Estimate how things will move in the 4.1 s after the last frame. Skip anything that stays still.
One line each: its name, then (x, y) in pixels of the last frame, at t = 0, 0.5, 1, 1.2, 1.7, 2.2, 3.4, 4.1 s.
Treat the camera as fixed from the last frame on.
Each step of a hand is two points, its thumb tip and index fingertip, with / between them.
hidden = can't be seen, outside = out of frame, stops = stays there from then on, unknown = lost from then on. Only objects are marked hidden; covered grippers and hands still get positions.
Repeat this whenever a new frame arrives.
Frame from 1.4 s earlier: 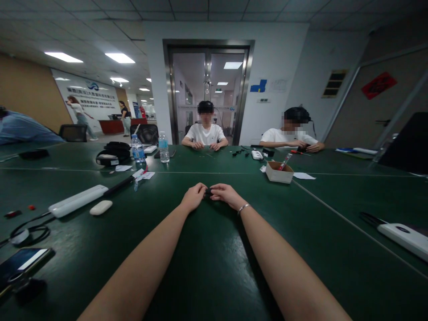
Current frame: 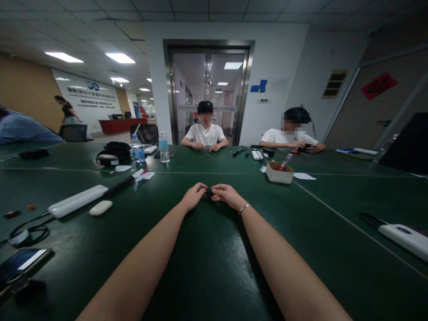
right hand: (211, 191)/(211, 189) (211, 193)/(211, 185) (210, 189)/(211, 185) (210, 191)/(211, 183) (209, 193)/(212, 180) (210, 189)/(211, 184) (211, 190)/(210, 190) (211, 190)/(210, 190)

